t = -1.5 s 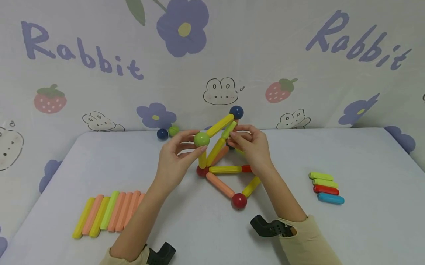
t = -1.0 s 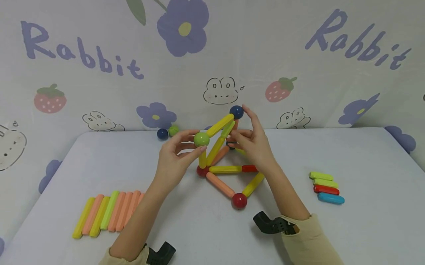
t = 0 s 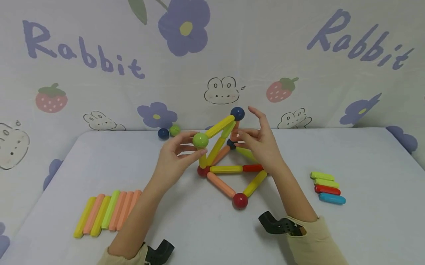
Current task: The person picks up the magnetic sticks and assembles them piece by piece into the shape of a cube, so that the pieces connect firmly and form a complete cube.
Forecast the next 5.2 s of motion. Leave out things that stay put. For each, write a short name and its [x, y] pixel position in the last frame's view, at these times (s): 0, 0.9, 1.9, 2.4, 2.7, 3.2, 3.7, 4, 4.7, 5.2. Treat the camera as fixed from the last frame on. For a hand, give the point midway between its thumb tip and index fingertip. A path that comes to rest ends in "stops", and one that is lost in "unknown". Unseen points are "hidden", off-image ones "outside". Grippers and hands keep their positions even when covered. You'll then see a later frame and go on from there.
long yellow magnetic stick: hidden hidden hidden [149, 207] [149, 207] [168, 216] [172, 217] [180, 209] [209, 178] [209, 179]
left hand: [208, 143] [207, 162] [203, 155] [170, 169] [161, 179] [185, 195] [189, 200] [195, 188] [214, 169] [207, 156]
right hand: [245, 121] [258, 155] [254, 161] stops

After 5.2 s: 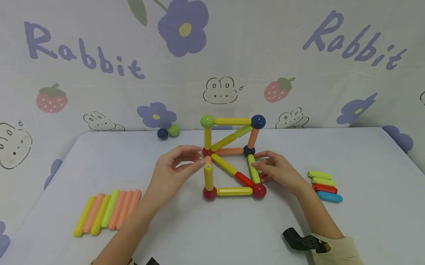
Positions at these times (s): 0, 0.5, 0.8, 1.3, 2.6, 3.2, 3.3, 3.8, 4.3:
dark blue magnetic ball: [163, 134] [163, 134] [163, 134] [164, 135] [167, 139] [190, 153] [195, 157] [207, 160] [204, 160]
left hand: [206, 155] [176, 126] [173, 125] [172, 129] [177, 136] [197, 153] [201, 156] [214, 159] [192, 164]

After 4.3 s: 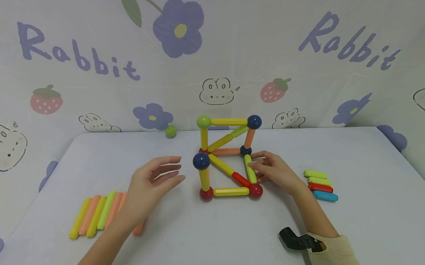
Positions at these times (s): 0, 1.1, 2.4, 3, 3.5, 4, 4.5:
long peach magnetic stick: [139, 227] [152, 216] [161, 183] [176, 156] [184, 144] [188, 140] [199, 139]
left hand: [188, 165] [169, 202] [174, 166] [181, 142] [186, 132] [188, 131] [201, 133]

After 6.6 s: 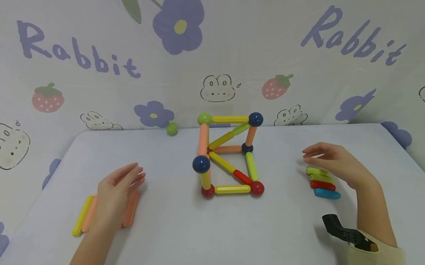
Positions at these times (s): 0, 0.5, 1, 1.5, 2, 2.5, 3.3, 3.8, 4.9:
long peach magnetic stick: [131, 208] [131, 208] [133, 207] [136, 207] [141, 205] [150, 197] [202, 204] [231, 197] [240, 188]
short lime green magnetic stick: [317, 172] [317, 172] [316, 170] [315, 170] [315, 168] [307, 164] [286, 160] [277, 163] [260, 170]
left hand: [149, 163] [141, 179] [143, 184] [153, 191] [157, 193] [171, 180] [217, 192] [242, 187] [248, 178]
right hand: [299, 154] [310, 164] [310, 166] [310, 165] [308, 164] [300, 158] [280, 158] [270, 161] [257, 165]

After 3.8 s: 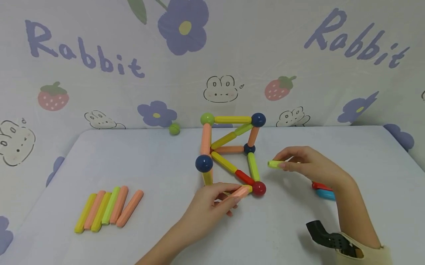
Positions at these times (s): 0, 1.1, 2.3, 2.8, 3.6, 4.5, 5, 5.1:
long peach magnetic stick: [233, 197] [242, 188] [240, 194] [199, 168] [174, 149] [198, 155] stops
short lime green magnetic stick: [279, 164] [262, 170] [241, 148] [190, 121] [163, 120] [194, 139] [197, 138] [197, 137]
left hand: [244, 187] [250, 179] [242, 170] [204, 144] [179, 134] [202, 152] [205, 147] [204, 143]
right hand: [272, 161] [259, 166] [251, 157] [250, 156] [253, 153] stops

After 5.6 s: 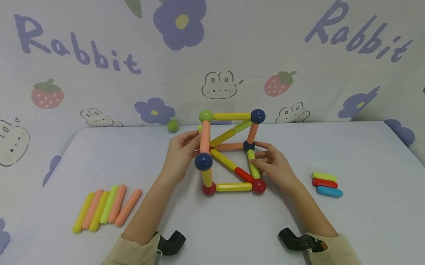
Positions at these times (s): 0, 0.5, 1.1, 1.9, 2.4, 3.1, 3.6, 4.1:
magnetic stick-and-ball cube frame: [232, 152] [232, 152] [232, 152] [231, 152] [227, 148] [229, 144] stops
short lime green magnetic stick: [201, 131] hidden hidden [239, 119] stops
left hand: [207, 133] [209, 133] [202, 165] [204, 177] [199, 158] [206, 138] [192, 149] [157, 172]

